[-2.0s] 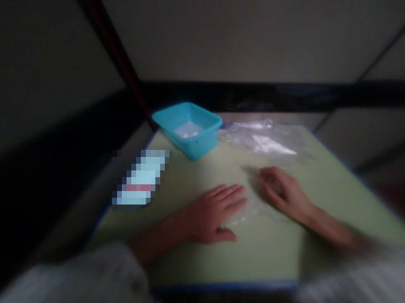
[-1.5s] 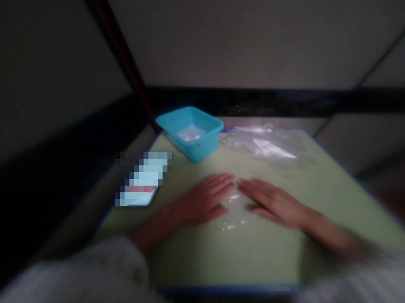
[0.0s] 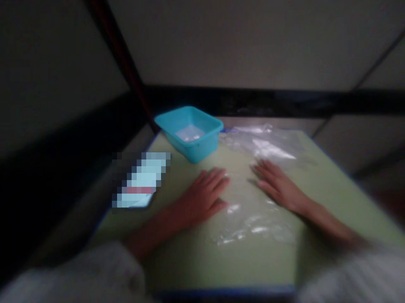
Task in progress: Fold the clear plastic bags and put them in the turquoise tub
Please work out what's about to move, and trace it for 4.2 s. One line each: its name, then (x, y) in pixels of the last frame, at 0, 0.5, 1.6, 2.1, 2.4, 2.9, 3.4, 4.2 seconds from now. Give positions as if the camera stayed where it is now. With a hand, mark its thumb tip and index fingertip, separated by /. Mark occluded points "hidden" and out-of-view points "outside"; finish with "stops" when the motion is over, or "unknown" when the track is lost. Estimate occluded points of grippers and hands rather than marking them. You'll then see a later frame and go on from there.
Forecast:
left hand: (227, 205)/(231, 182) (228, 208)/(233, 183) (229, 208)/(233, 184) (229, 209)/(232, 183) (229, 209)/(232, 182) (229, 209)/(231, 182) (230, 210)/(231, 181) (241, 234)/(248, 206)
right hand: (259, 186)/(253, 168) (259, 179)/(254, 167) (259, 181)/(253, 168) (263, 199)/(254, 196) (262, 200)/(250, 190) (252, 212)/(242, 177) (248, 218)/(238, 179) (248, 212)/(240, 180)

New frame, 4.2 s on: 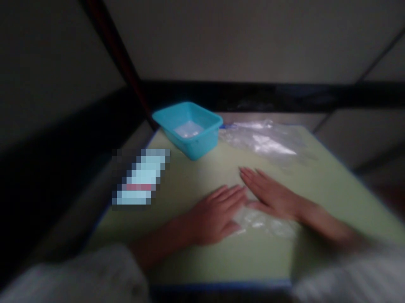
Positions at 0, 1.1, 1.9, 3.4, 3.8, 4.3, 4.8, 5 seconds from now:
clear plastic bag: (250, 205) (246, 205) (246, 215) (241, 218) (239, 217) stops
left hand: (241, 230)/(248, 202) (226, 196)/(230, 193) (235, 233)/(230, 233) (217, 183)/(228, 169) (212, 176)/(217, 163) (226, 190)/(235, 173) (223, 185)/(233, 169) (223, 187)/(233, 171)
right hand: (248, 208)/(240, 176) (264, 183)/(251, 170) (257, 191)/(244, 172) (264, 183)/(249, 173) (265, 179)/(254, 172) (262, 181)/(250, 175) (261, 185)/(246, 174) (260, 186)/(246, 175)

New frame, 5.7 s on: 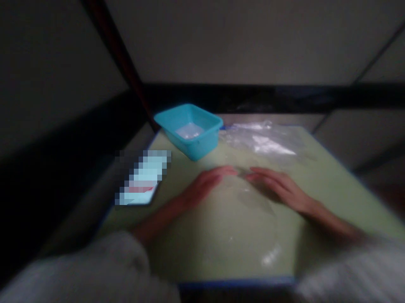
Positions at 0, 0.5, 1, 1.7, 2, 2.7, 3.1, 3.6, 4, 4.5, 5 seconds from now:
clear plastic bag: (240, 213) (240, 213) (239, 213) (240, 211) (240, 212) (238, 210) (238, 210) (238, 209) (238, 205) (237, 192) (242, 181)
left hand: (224, 177)/(234, 173) (222, 176)/(233, 179) (222, 176)/(234, 181) (222, 178)/(233, 181) (222, 179)/(233, 181) (219, 176)/(234, 185) (219, 176)/(234, 185) (221, 176)/(235, 185) (221, 177)/(235, 186) (228, 187)/(233, 197) (229, 186)/(223, 189)
right hand: (264, 182)/(249, 173) (257, 184)/(242, 180) (254, 187)/(242, 184) (254, 184)/(242, 184) (248, 186)/(237, 187) (260, 291)/(258, 273) (256, 273)/(255, 270) (257, 267)/(252, 265) (261, 250)/(256, 258) (259, 199)/(261, 200) (275, 174)/(260, 174)

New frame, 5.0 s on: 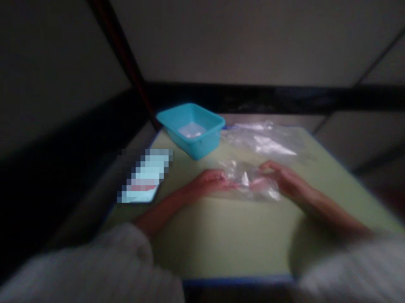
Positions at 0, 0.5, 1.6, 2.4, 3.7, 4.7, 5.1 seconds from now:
clear plastic bag: (244, 181) (241, 177) (237, 173) stops
left hand: (230, 185)/(225, 188) (228, 174)/(222, 176) (221, 175)/(222, 160) (221, 177)/(221, 161) (214, 176)/(218, 164) (231, 207)/(237, 181) (229, 210)/(239, 187)
right hand: (276, 174)/(261, 174) (263, 184)/(259, 157) (261, 171)/(266, 151) (257, 184)/(262, 168) (268, 179)/(262, 159) (259, 215)/(246, 183) (265, 216)/(248, 191)

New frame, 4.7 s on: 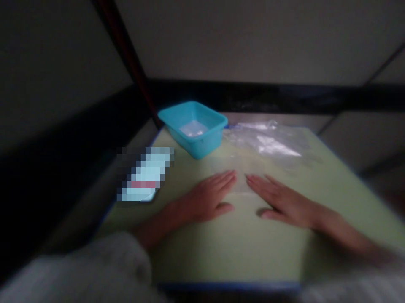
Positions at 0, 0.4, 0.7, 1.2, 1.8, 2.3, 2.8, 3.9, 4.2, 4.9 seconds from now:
left hand: (232, 208)/(239, 181) (230, 210)/(241, 187) (230, 205)/(234, 176) (230, 202)/(225, 172) (223, 187)/(216, 164) (218, 175)/(214, 157) (208, 167)/(211, 156) (232, 193)/(238, 173) (233, 203)/(237, 178) (233, 206)/(235, 179)
right hand: (261, 216)/(248, 183) (267, 218)/(250, 192) (270, 209)/(258, 174) (264, 216)/(253, 182) (265, 217)/(252, 183) (257, 222)/(242, 189) (252, 233)/(235, 194) (249, 211)/(241, 176) (247, 210)/(243, 175) (251, 209)/(248, 174)

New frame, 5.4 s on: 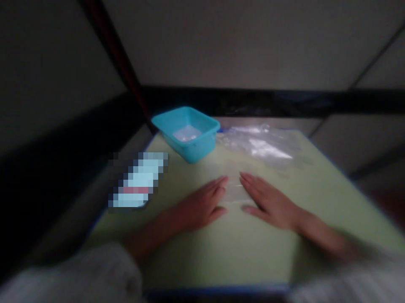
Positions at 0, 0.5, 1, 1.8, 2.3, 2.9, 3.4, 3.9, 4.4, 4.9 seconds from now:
clear plastic bag: (232, 185) (233, 187) (232, 186) (232, 185) (232, 185) (233, 182) (233, 181) (234, 182) (238, 182) (242, 201)
left hand: (224, 211)/(231, 192) (225, 212)/(233, 189) (225, 217)/(234, 189) (207, 208)/(213, 194) (208, 208)/(214, 195) (209, 206)/(214, 195) (209, 196)/(216, 192) (213, 195)/(217, 192) (207, 186)/(214, 184) (210, 182)/(204, 188)
right hand: (245, 212)/(239, 180) (245, 213)/(239, 180) (250, 227)/(239, 190) (260, 202)/(257, 204) (260, 202)/(258, 205) (262, 197)/(257, 198) (263, 193)/(255, 189) (262, 193)/(253, 190) (268, 190)/(259, 187) (279, 186)/(280, 191)

